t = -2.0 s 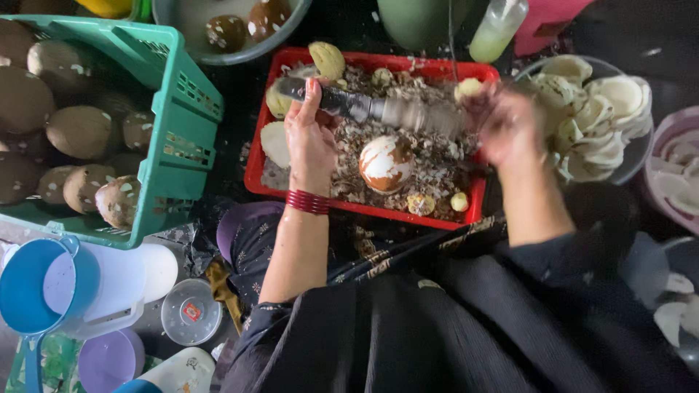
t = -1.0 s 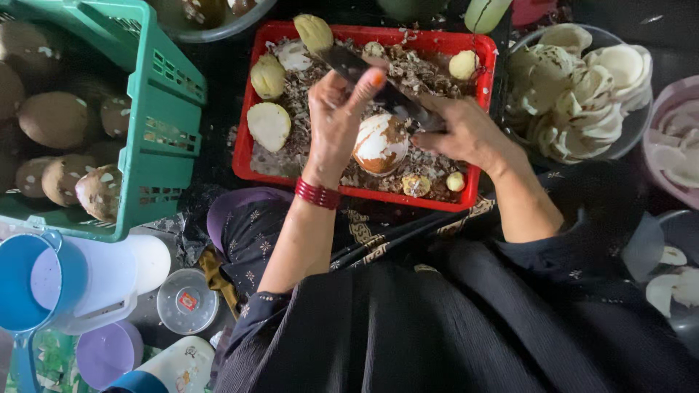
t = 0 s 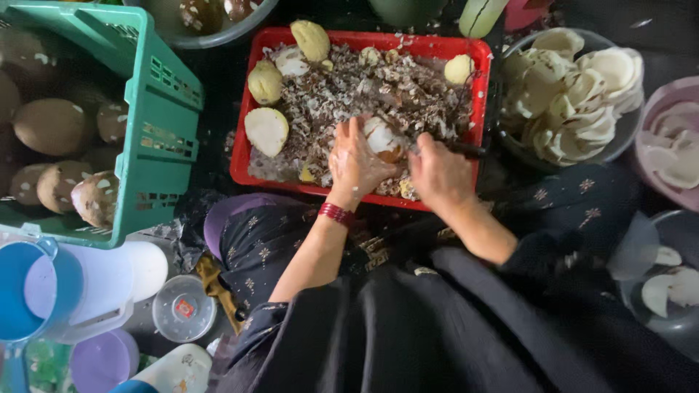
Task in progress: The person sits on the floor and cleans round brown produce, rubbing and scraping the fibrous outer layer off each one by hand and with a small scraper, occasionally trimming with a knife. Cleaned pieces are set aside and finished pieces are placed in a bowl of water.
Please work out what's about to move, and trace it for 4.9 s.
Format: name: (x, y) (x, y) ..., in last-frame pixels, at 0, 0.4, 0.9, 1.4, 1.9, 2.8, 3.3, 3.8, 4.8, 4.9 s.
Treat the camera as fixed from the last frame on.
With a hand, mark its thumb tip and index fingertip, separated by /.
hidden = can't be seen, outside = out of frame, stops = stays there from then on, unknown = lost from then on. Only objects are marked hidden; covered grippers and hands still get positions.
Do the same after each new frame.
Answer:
large dark knife: (410, 143) (425, 109) (409, 80) (416, 63) stops
small scraper knife: hidden (451, 147) (443, 139) (435, 130) (381, 129) (393, 118) (395, 120) (387, 115) (395, 109) (363, 137)
right hand: (412, 159)/(423, 148) (418, 137)/(425, 142) (429, 108)/(438, 101) (439, 150)/(426, 119) (381, 121)/(379, 119) (386, 130)/(380, 127) (388, 125)/(389, 128) (390, 125)/(386, 128) (384, 127)/(386, 141) (379, 130)/(382, 132)

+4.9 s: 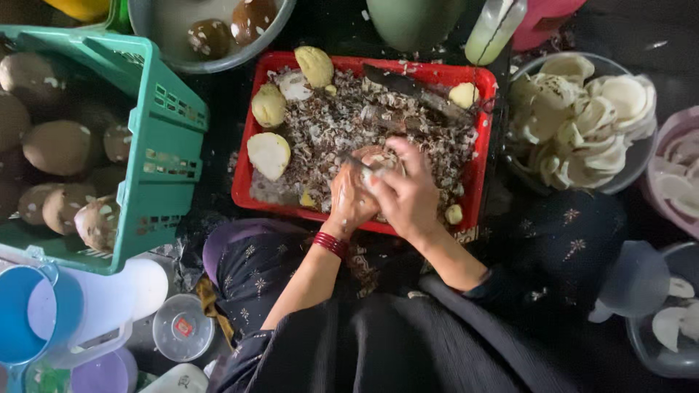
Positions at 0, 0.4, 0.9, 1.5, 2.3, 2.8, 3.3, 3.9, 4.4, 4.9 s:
small scraper knife: (364, 167) (405, 135) (393, 142) (363, 163) (391, 169) (398, 144) (371, 168) (393, 142) (392, 147) (387, 144)
left hand: (397, 188)/(378, 149) (409, 206)/(362, 148) (400, 203)/(376, 149) (393, 186)/(376, 146) (399, 188)/(369, 141) (393, 189)/(376, 146) (397, 184)/(378, 142) (392, 196)/(380, 141) (398, 196)/(378, 149) (398, 197)/(372, 148)
right hand: (380, 160)/(383, 161) (412, 139)/(401, 135) (397, 144)/(388, 145) (384, 151)/(386, 144) (394, 159)/(397, 162) (389, 159)/(386, 165) (381, 163)/(382, 152) (392, 149)/(387, 149) (387, 155)/(385, 157) (384, 152)/(383, 150)

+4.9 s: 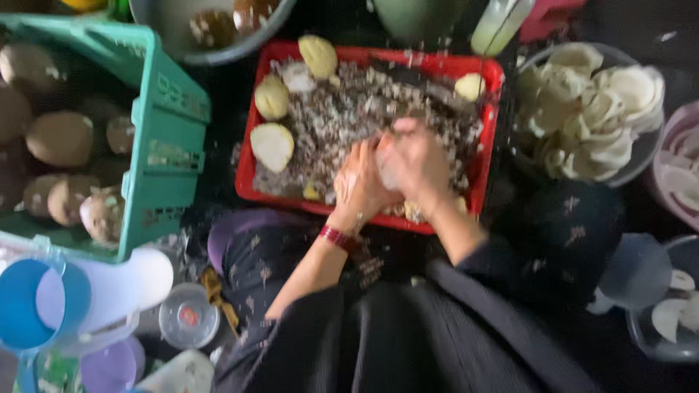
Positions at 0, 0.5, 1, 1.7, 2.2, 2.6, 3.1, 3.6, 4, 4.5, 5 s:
small scraper knife: (391, 135) (391, 135) (391, 130) (388, 134) (394, 137) (393, 130) (402, 147) (390, 135) (387, 135) (392, 132) (395, 123)
right hand: (388, 144)/(388, 142) (393, 138)/(386, 148) (398, 136)/(391, 136) (388, 151)/(385, 146) (394, 141)/(388, 146) (401, 143)/(395, 146) (397, 154)/(392, 151) (396, 135)/(389, 145) (394, 143)/(389, 146) (397, 135)/(387, 137) (401, 130)/(393, 139)

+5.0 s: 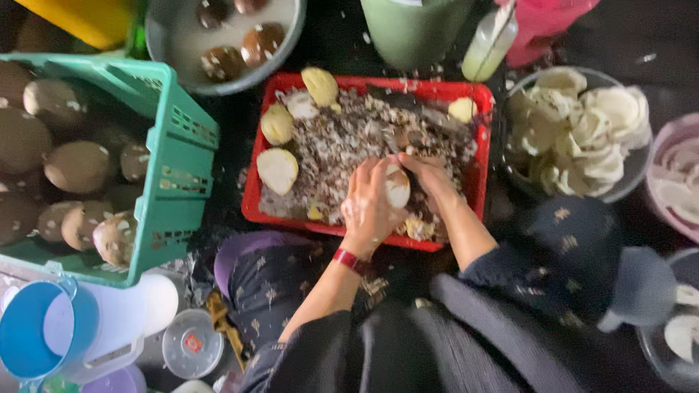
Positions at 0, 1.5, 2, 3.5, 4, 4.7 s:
peeled white coconut: (392, 186) (387, 182) (390, 179) (389, 183) (381, 182) (352, 161)
small scraper knife: (393, 147) (413, 143) (400, 150) (394, 148) (401, 140) hidden
left hand: (398, 207)/(385, 159) (402, 212)/(367, 155) (401, 203)/(378, 159) (408, 206)/(381, 158) (403, 213)/(362, 154) (343, 159)/(336, 139)
right hand: (399, 154)/(392, 162) (418, 154)/(406, 157) (398, 157)/(398, 154) (387, 159)/(386, 159) (413, 154)/(402, 156) (438, 125)/(434, 113)

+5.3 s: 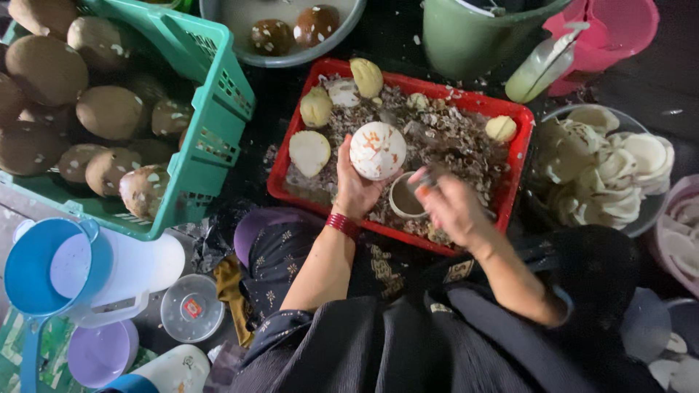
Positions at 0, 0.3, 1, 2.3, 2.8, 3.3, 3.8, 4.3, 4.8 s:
peeled white coconut: (378, 151) (375, 154) (232, 155) outside (344, 122) (389, 144) (372, 136) (311, 78) (299, 47)
large dark knife: (424, 164) (420, 135) (240, 161) (215, 136) (362, 138) (411, 172) (396, 152) (370, 98) hidden
left hand: (345, 137)/(380, 131) (344, 141)/(372, 136) (172, 155)/(229, 125) (16, 197)/outside (290, 121)/(332, 100) (353, 122)/(387, 116) (354, 131)/(362, 122) (302, 62)/(288, 53) (311, 40)/(300, 22)
right hand: (427, 184)/(418, 179) (429, 199)/(419, 198) (296, 189)/(291, 178) (268, 168)/(276, 169) (385, 183)/(377, 173) (408, 179)/(409, 178) (399, 164)/(407, 167) (368, 102)/(371, 84) (333, 58)/(343, 61)

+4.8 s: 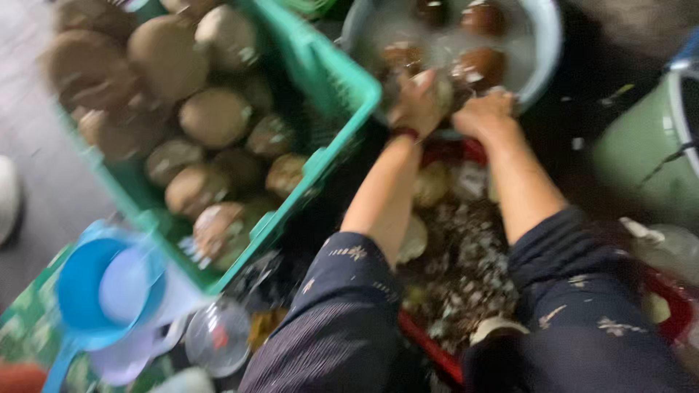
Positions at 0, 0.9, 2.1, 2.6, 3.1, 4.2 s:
peeled white coconut: (429, 92) (436, 85) (445, 77) (465, 65) (442, 67) (569, 254)
left hand: (447, 90)/(442, 65) (448, 83)/(420, 62) (429, 78)/(433, 55) (407, 49)/(396, 31) (442, 71)/(425, 36) (548, 249)/(539, 220)
right hand: (460, 113)/(468, 117) (448, 112)/(450, 57) (463, 87)/(455, 60) (528, 57)/(549, 49) (448, 65)/(466, 33) (576, 266)/(565, 240)

